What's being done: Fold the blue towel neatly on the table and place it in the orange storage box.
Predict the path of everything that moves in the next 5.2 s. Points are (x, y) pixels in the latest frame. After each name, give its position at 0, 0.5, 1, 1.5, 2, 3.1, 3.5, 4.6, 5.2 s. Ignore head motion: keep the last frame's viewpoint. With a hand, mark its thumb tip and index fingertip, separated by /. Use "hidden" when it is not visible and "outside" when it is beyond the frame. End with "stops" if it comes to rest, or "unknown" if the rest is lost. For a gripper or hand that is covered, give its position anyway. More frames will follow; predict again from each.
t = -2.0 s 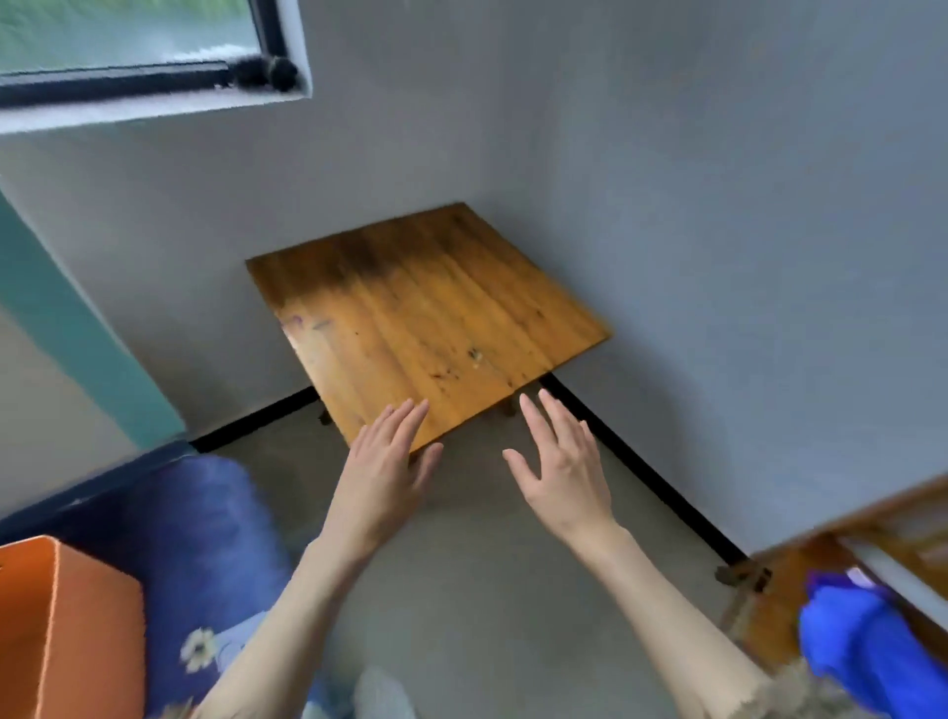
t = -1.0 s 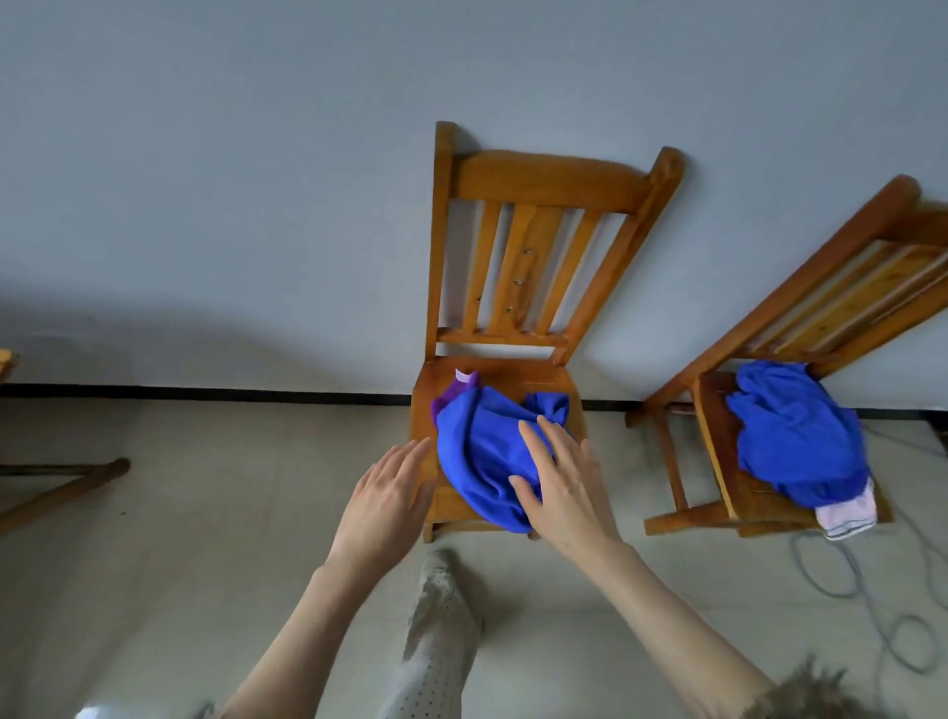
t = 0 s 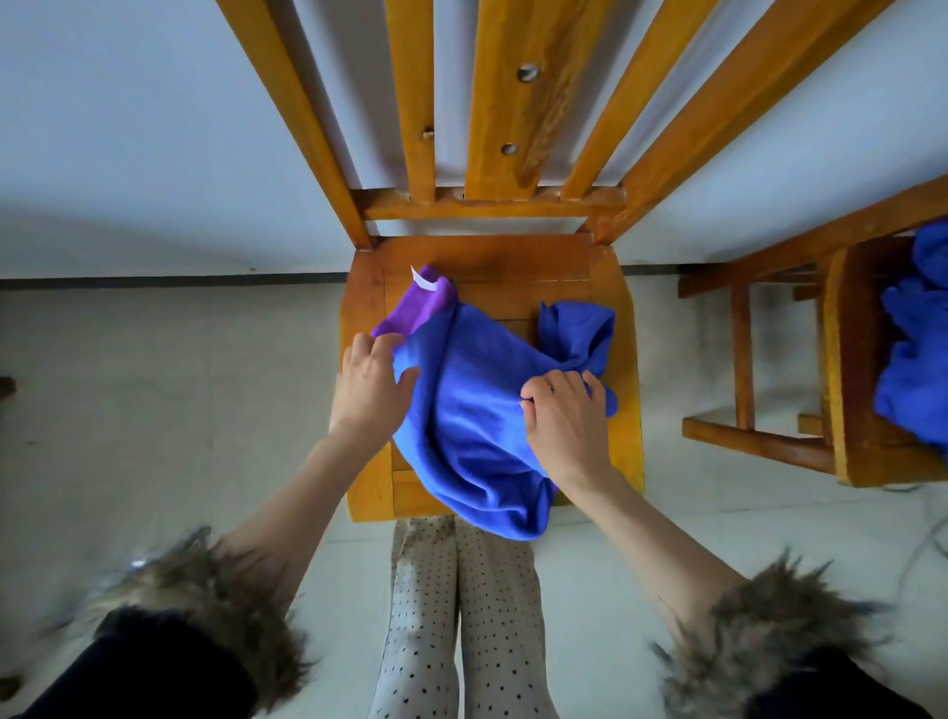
blue towel: (486, 415) (485, 415) (493, 425) (594, 497) hidden hidden hidden hidden hidden
left hand: (411, 370)/(394, 335) (437, 393)/(424, 347) (434, 375)/(470, 315) (628, 438)/(591, 397) unknown
right hand: (531, 397)/(529, 394) (511, 375)/(529, 384) (510, 396)/(524, 396) (694, 438)/(739, 439) unknown

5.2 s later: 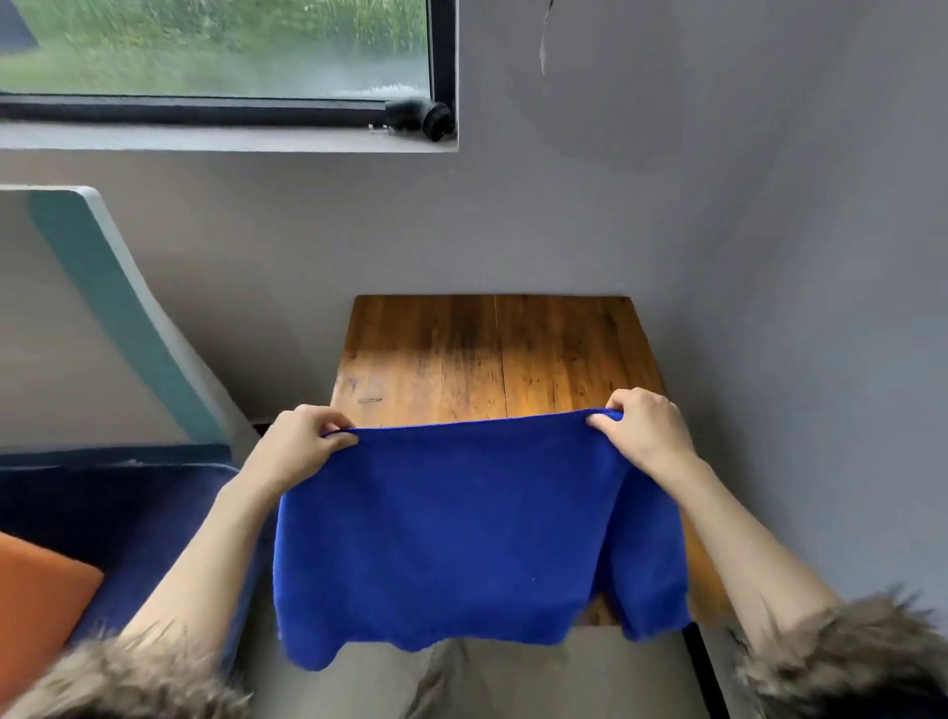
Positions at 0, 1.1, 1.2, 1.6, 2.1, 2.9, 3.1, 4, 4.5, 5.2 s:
blue towel: (477, 531) (457, 456) (457, 454) (455, 447) (479, 457) (490, 447) (497, 443) (496, 445) (509, 436) (505, 440)
left hand: (354, 434)/(358, 438) (371, 404)/(367, 384) (375, 395)/(371, 377) (381, 396)/(375, 378) (459, 442)/(455, 419) (551, 473)/(543, 447) (552, 472)/(543, 447) (564, 446)/(561, 423) stops
right hand: (591, 408)/(607, 414) (443, 417)/(453, 388) (437, 419)/(450, 391) (448, 422)/(463, 394) (526, 444)/(537, 419) (654, 426)/(660, 435) (655, 411)/(658, 421) (599, 422)/(608, 425) (630, 391)/(628, 389) (684, 384)/(688, 385)

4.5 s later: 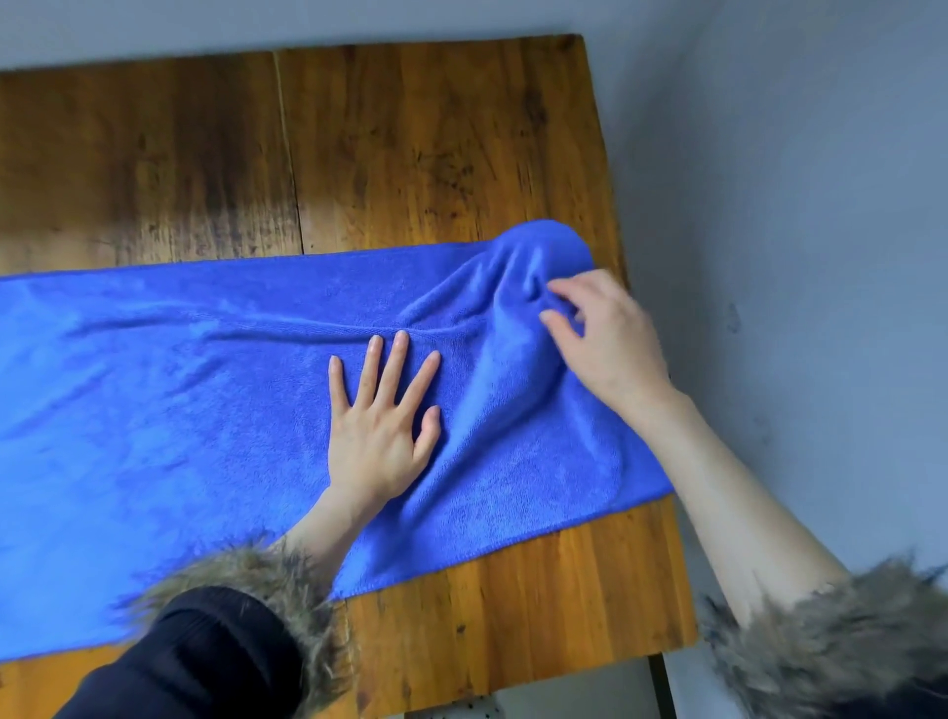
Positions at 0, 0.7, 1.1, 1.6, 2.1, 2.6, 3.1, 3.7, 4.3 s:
blue towel: (308, 430) (309, 427) (301, 438) (329, 423) (438, 419) (439, 424) (138, 506) (119, 481) (211, 400)
left hand: (429, 407)/(428, 355) (429, 408)/(428, 356) (429, 410)/(428, 358) (478, 321)/(444, 275) (590, 191)/(598, 202) (532, 141)/(526, 151) (71, 152)/(71, 171) outside (56, 441)/(78, 391)
right hand: (552, 306)/(550, 295) (664, 270)/(669, 273) (505, 352)/(498, 286) (586, 457)/(633, 395) (730, 435)/(731, 446) (736, 432)/(734, 433) (308, 537)/(338, 562) outside/(32, 620) (239, 492)/(276, 416)

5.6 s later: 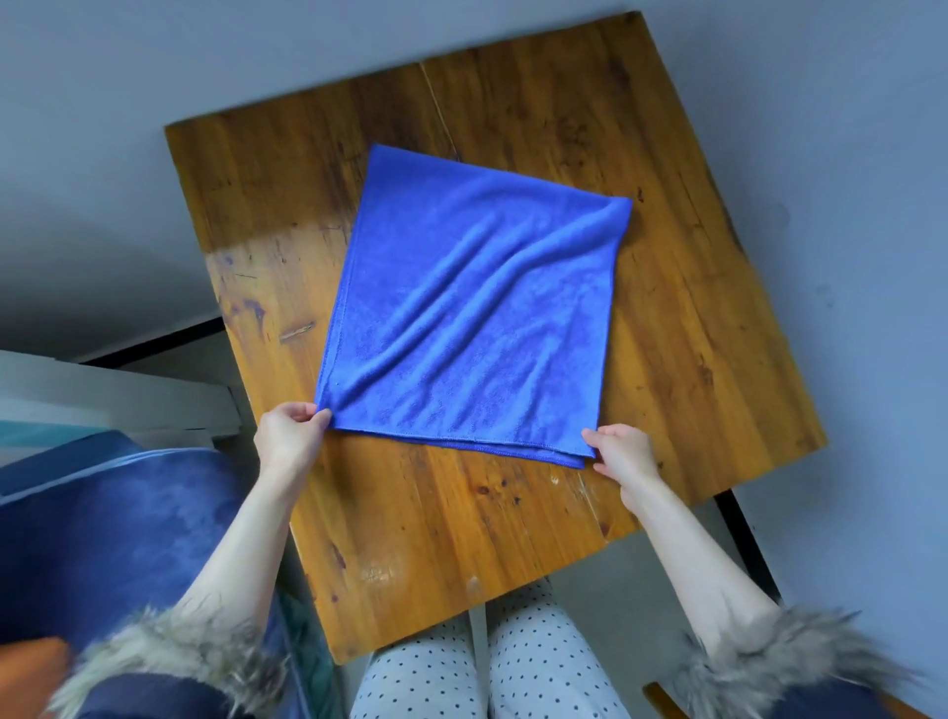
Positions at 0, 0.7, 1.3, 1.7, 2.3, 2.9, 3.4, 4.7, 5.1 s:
blue towel: (477, 308) (480, 313) (521, 224) (537, 240) (547, 152) (546, 313) (563, 228) (443, 276) (435, 213)
left hand: (326, 404)/(323, 411) (330, 397)/(324, 403) (183, 146)/(190, 155) (58, 24)/outside outside outside (116, 162)/(105, 159) outside outside
right hand: (584, 430)/(585, 438) (586, 436)/(576, 441) (811, 169)/(822, 165) (906, 20)/outside outside outside outside (797, 65)/(756, 50) outside

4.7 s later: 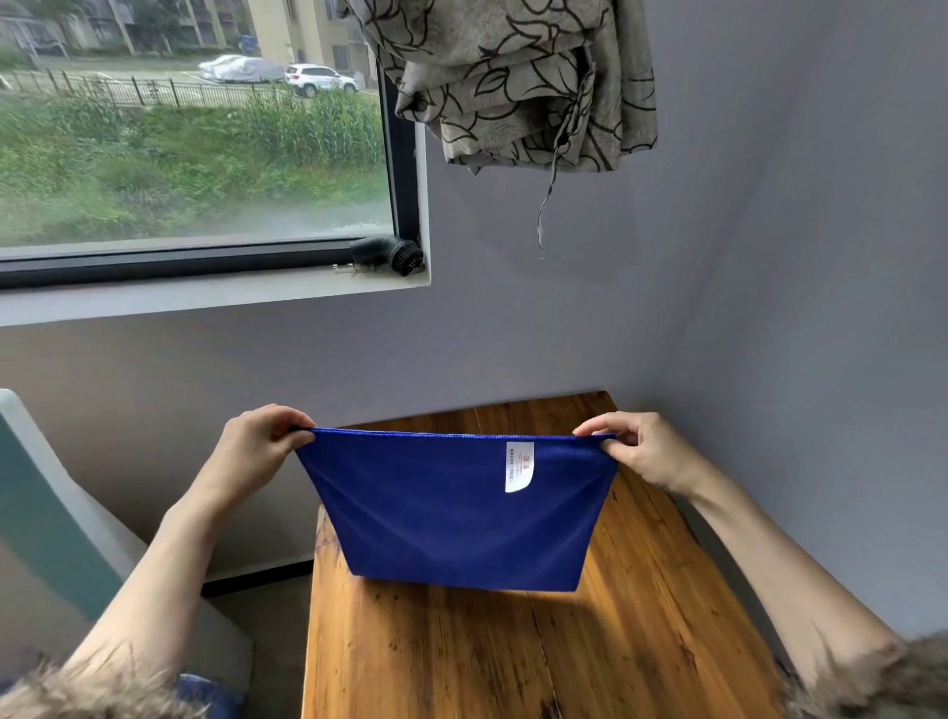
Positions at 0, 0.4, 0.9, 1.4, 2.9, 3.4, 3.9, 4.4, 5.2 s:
blue towel: (459, 507) (460, 482) (467, 520) (488, 647) (477, 621) (477, 623) (479, 618) (469, 601) (490, 589)
left hand: (305, 434)/(310, 428) (315, 387)/(319, 388) (334, 528)/(340, 529) (363, 682)/(363, 689) (463, 608)/(452, 574) (419, 634)/(409, 601) (370, 638)/(347, 641) (361, 599)/(353, 607) (449, 560)/(439, 548)
right hand: (601, 441)/(574, 437) (604, 380)/(592, 380) (614, 511)/(604, 501) (632, 672)/(623, 667) (489, 598)/(497, 561) (536, 606)/(546, 573) (466, 642)/(468, 601) (446, 632)/(453, 595) (524, 624)/(513, 612)

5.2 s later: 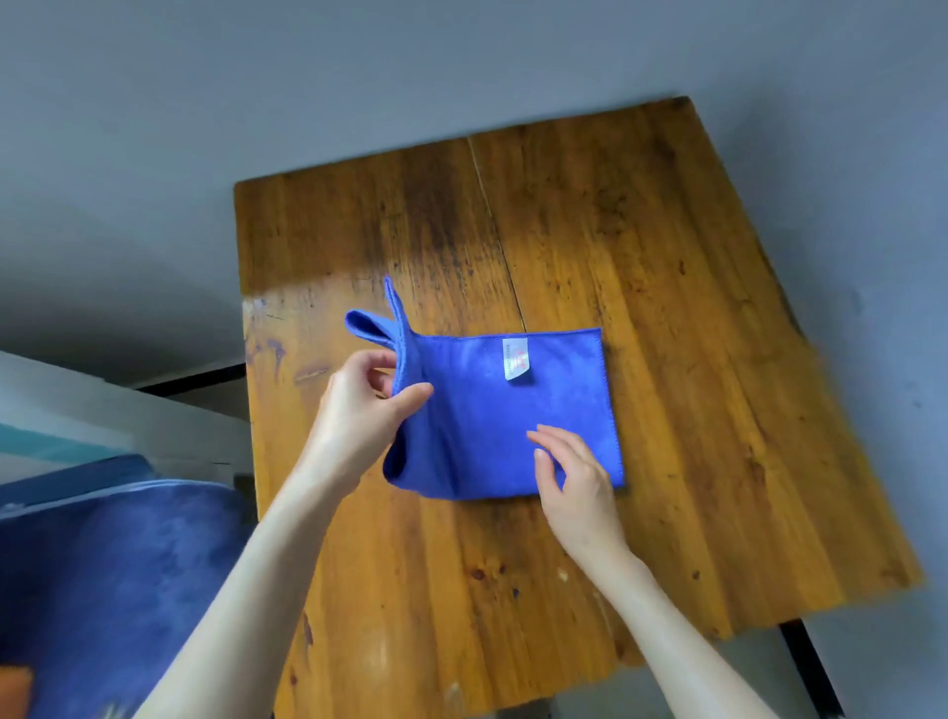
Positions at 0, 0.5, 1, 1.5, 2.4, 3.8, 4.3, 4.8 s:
blue towel: (492, 412) (533, 407) (541, 406) (540, 408) (539, 406) (451, 535) outside outside
left hand: (424, 380)/(409, 361) (606, 400)/(582, 374) (539, 427)/(519, 386) (528, 384)/(519, 348) (524, 444)/(522, 405) (388, 574)/(353, 522) outside outside
right hand: (541, 451)/(526, 433) (625, 447)/(600, 437) (612, 448)/(614, 434) (556, 382)/(564, 338) (572, 440)/(567, 399) (524, 501)/(514, 463) outside outside

